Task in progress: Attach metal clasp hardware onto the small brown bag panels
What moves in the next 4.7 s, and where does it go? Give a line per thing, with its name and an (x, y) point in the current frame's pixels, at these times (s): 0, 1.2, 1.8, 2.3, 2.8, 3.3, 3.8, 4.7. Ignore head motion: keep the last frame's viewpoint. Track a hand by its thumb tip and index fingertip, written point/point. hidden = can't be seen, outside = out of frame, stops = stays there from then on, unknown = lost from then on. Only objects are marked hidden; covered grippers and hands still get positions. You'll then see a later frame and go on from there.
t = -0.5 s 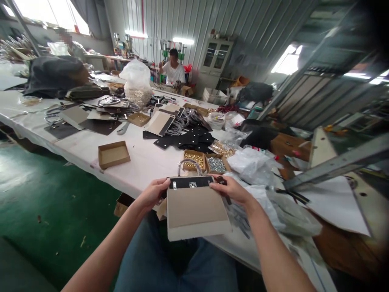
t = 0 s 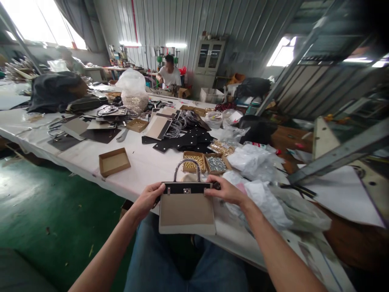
tan bag panel with dark trim and loop handle: (187, 208) (179, 208) (180, 210) (183, 214) (183, 214) (184, 215) (184, 215) (183, 218)
black-handled pliers: (216, 186) (202, 184) (201, 187) (203, 186) (203, 186) (204, 186) (203, 187) (191, 182)
left hand: (167, 185)/(170, 193) (167, 182)/(159, 180) (191, 188)/(193, 183) (189, 188)/(189, 184) (193, 190)/(187, 185) (193, 189)/(187, 185) (190, 190)/(187, 186) (189, 190)/(186, 186)
right hand: (206, 192)/(209, 188) (194, 189)/(194, 182) (195, 188)/(194, 178) (195, 189)/(196, 179) (193, 189)/(196, 180) (194, 189)/(197, 180) (201, 171)/(205, 187) (187, 168)/(193, 182)

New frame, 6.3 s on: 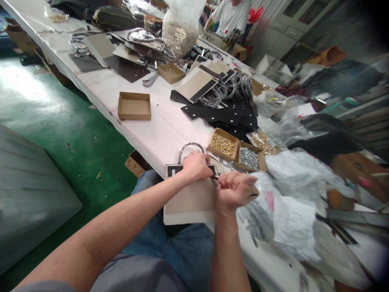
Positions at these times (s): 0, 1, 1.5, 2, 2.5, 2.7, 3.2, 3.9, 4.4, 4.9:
tan bag panel with dark trim and loop handle: (191, 195) (198, 194) (200, 205) (206, 207) (205, 206) (201, 206) (199, 207) (199, 215) (204, 213) (196, 208)
black-handled pliers: (230, 184) (246, 181) (247, 187) (252, 193) (245, 193) (239, 192) (236, 196) (234, 199) (246, 197) (268, 236)
left hand: (207, 171)/(208, 166) (214, 172)/(215, 161) (218, 180)/(205, 179) (219, 186)/(208, 189) (216, 187)/(206, 189) (212, 188)/(201, 189) (209, 190)/(197, 191) (209, 198)/(208, 190) (205, 190)/(204, 184) (199, 183)/(197, 180)
right hand: (251, 175)/(235, 190) (223, 175)/(225, 175) (223, 176)/(225, 175) (223, 187)/(218, 177) (221, 191)/(224, 192) (217, 192)/(221, 193) (214, 192)/(219, 195) (212, 194)/(206, 186) (221, 186)/(219, 174) (258, 228)/(253, 216)

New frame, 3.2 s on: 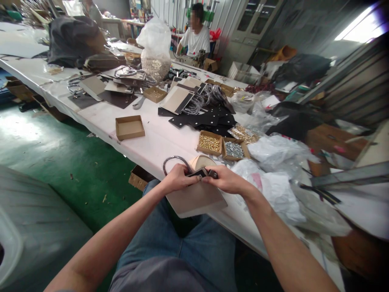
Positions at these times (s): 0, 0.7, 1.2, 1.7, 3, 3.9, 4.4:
tan bag panel with dark trim and loop handle: (194, 194) (196, 200) (199, 198) (194, 196) (191, 202) (191, 204) (191, 206)
black-handled pliers: (213, 174) (214, 177) (220, 173) (254, 206) (250, 209) stops
left hand: (199, 178)/(191, 182) (199, 184)/(199, 180) (196, 178)/(196, 176) (192, 175)/(191, 175) (194, 178)/(193, 176) (194, 175)/(193, 180) (195, 174)/(192, 178)
right hand: (203, 179)/(208, 181) (202, 181)/(198, 177) (207, 173)/(205, 165) (249, 204)/(244, 195) (195, 176)/(195, 178) (195, 178)/(195, 178) (195, 178)/(195, 172)

